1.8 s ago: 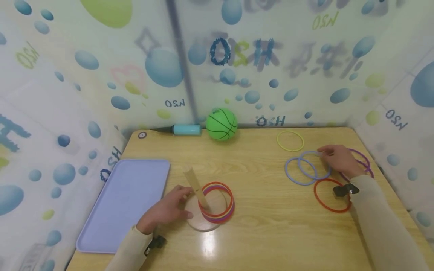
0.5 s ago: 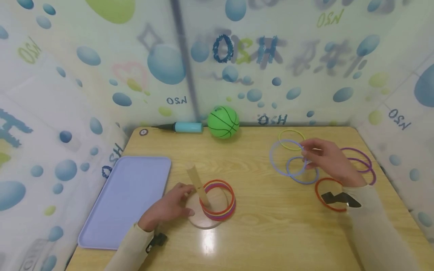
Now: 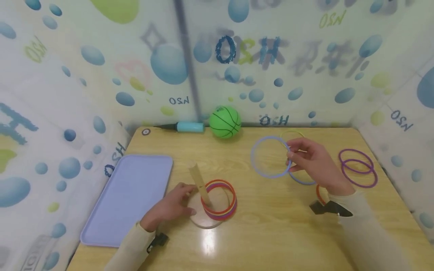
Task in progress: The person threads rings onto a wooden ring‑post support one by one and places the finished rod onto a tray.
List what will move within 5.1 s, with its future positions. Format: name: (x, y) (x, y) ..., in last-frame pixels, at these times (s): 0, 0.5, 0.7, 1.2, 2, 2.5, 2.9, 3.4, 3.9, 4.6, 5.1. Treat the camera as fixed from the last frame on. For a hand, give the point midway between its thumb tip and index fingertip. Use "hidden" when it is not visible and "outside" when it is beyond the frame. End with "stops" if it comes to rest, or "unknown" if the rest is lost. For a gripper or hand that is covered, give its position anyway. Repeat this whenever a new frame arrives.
light blue plastic ring: (271, 157) (249, 158) (234, 158) (201, 165) (215, 189) (218, 196) stops
right hand: (283, 150) (263, 152) (250, 152) (217, 155) (224, 179) (225, 186) (226, 187) (236, 182) (256, 171) (296, 157) (309, 156)

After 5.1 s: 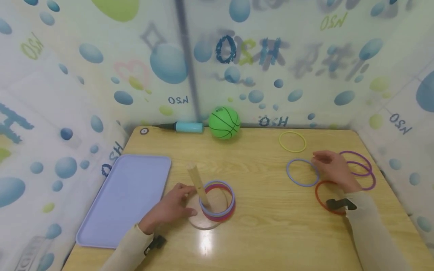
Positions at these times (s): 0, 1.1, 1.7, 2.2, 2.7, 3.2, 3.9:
light blue plastic ring: (303, 172) (294, 172) (276, 165) (255, 157) (221, 158) (205, 172) (214, 195)
right hand: (309, 157) (300, 165) (285, 159) (269, 154) (241, 157) (221, 169) (226, 189)

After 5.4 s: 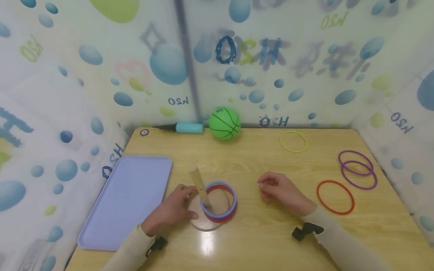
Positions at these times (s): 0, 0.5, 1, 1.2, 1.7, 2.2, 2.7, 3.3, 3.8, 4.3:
red plastic ring: (335, 197) (335, 197) (335, 197) (335, 197) (335, 197) (330, 196) (319, 188) (298, 174) (279, 162) (259, 155)
right hand: (255, 185) (289, 171) (321, 169) (328, 171) (333, 181) (331, 181) (323, 176) (307, 166) (292, 157) (275, 148)

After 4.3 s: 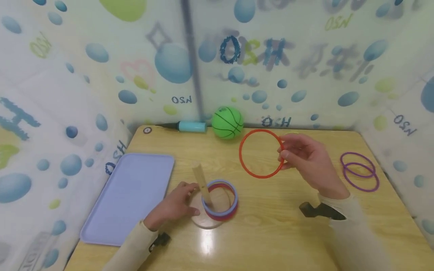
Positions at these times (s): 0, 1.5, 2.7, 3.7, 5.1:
red plastic ring: (262, 154) (214, 187) (220, 200) stops
right hand: (277, 147) (224, 176) (233, 186) (272, 153) (303, 140)

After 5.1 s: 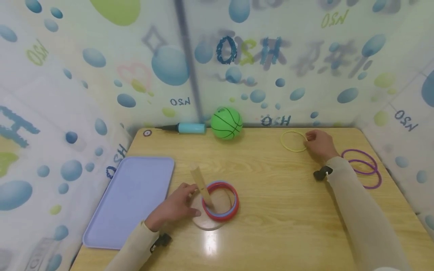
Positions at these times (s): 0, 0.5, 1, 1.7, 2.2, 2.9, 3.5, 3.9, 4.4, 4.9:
yellow plastic ring: (294, 142) (294, 152) (291, 156) (280, 148) (272, 148) (250, 143) (210, 159) (205, 177) (216, 186) (219, 195)
right hand: (303, 138) (301, 142) (295, 145) (289, 143) (283, 144) (268, 143) (229, 157) (221, 171) (229, 179) (230, 187)

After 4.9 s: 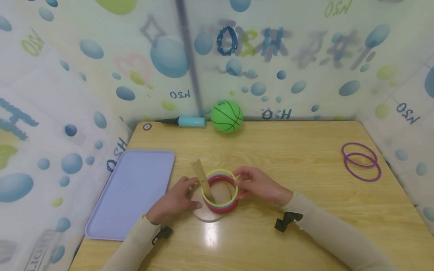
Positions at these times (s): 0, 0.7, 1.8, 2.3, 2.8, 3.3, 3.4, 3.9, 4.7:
right hand: (231, 181) (232, 185) (262, 170) (293, 157) (325, 147) (354, 147) (357, 148) (371, 153) (371, 156)

